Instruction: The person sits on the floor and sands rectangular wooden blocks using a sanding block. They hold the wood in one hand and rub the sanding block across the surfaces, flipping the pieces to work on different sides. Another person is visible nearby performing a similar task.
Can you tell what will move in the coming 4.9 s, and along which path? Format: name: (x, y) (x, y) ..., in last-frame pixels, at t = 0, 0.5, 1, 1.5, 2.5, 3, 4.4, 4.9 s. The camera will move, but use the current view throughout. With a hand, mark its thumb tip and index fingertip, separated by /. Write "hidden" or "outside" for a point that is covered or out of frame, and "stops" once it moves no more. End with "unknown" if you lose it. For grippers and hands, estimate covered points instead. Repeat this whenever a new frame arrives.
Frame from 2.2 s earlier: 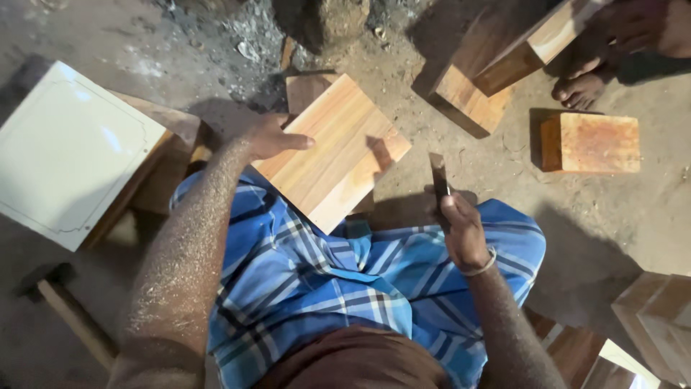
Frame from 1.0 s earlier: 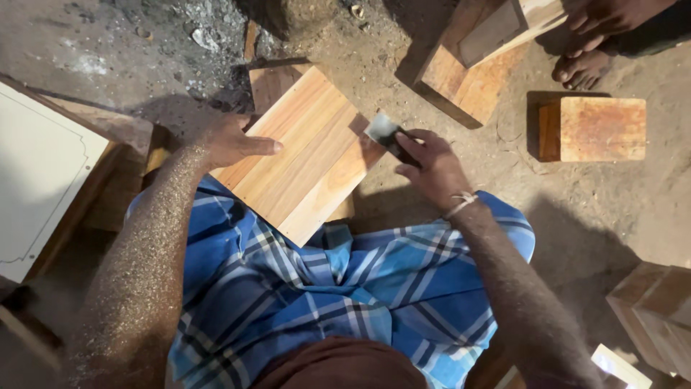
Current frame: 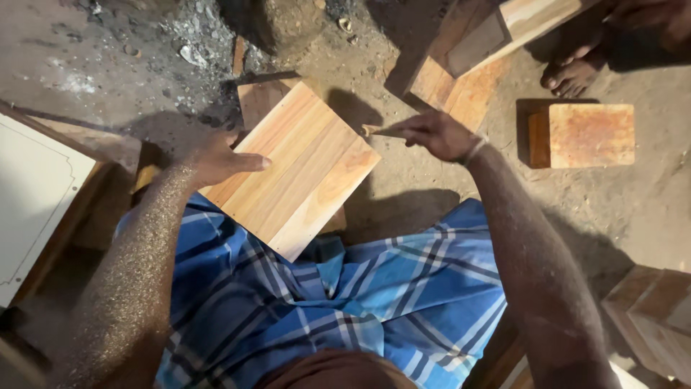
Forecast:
striped rectangular wooden block: (290, 170) (295, 167) (308, 163) (312, 163) (309, 175) (307, 150) (320, 162) (321, 167)
flat metal scraper blade: (389, 131) (424, 161) (289, 207) (279, 208) (345, 114) (302, 234) (386, 201) (336, 166)
left hand: (266, 166)/(259, 140) (271, 163)/(253, 139) (268, 143)/(269, 141) (274, 142)/(269, 139) (271, 150)/(273, 150) (262, 144)/(263, 145) (240, 131)/(242, 135) (241, 136)/(245, 135)
right hand: (402, 136)/(390, 127) (445, 159)/(432, 156) (304, 245)/(300, 213) (298, 229)/(287, 203) (359, 134)/(358, 113) (311, 261)/(310, 233) (387, 220)/(397, 197) (348, 193)/(348, 170)

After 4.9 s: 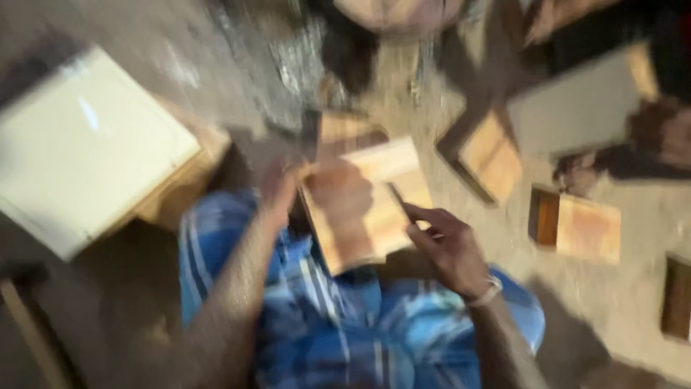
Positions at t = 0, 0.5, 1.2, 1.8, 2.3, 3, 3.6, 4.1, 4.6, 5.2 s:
striped rectangular wooden block: (365, 202) (379, 220) (377, 205) (376, 204) (371, 208) (378, 203) (378, 206) (376, 207) (370, 210) (380, 208)
flat metal scraper blade: (403, 205) (410, 15) (380, 256) (380, 241) (423, 220) (334, 256) (366, 217) (386, 201) (421, 192) (339, 229)
left hand: (305, 158)/(302, 158) (329, 184)/(317, 179) (333, 170)/(326, 171) (335, 170)/(333, 171) (329, 175)/(321, 174) (339, 170)/(340, 171) (335, 172)/(327, 172) (329, 174)/(319, 171) (329, 177)/(315, 178) (333, 174)/(324, 177)
right hand: (410, 231)/(410, 211) (421, 21)/(416, 18) (382, 284)/(387, 255) (378, 266)/(382, 246) (429, 242)/(430, 221) (338, 274)/(348, 258) (374, 242)/(377, 218) (383, 231)/(386, 214) (422, 209)/(428, 193) (346, 250)/(355, 235)

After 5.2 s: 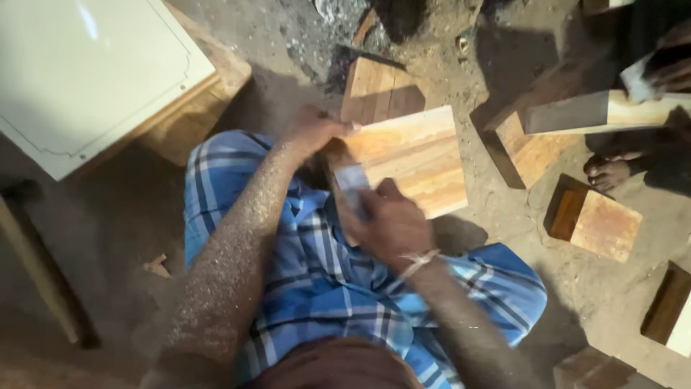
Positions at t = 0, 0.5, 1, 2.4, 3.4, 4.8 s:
striped rectangular wooden block: (399, 173) (396, 172) (399, 170) (404, 172) (391, 135) (396, 138)
flat metal scraper blade: (355, 189) (492, 183) (351, 166) (370, 147) (474, 134) (460, 65)
left hand: (356, 129)/(345, 131) (351, 98)/(345, 107) (317, 73)/(320, 92) (330, 67)/(340, 103) (371, 196)/(346, 157) (387, 132)/(385, 105)
right hand: (360, 212)/(371, 198) (490, 199)/(488, 187) (342, 198)/(359, 170) (354, 180)/(366, 167) (465, 148)/(463, 134) (443, 109)/(450, 80)

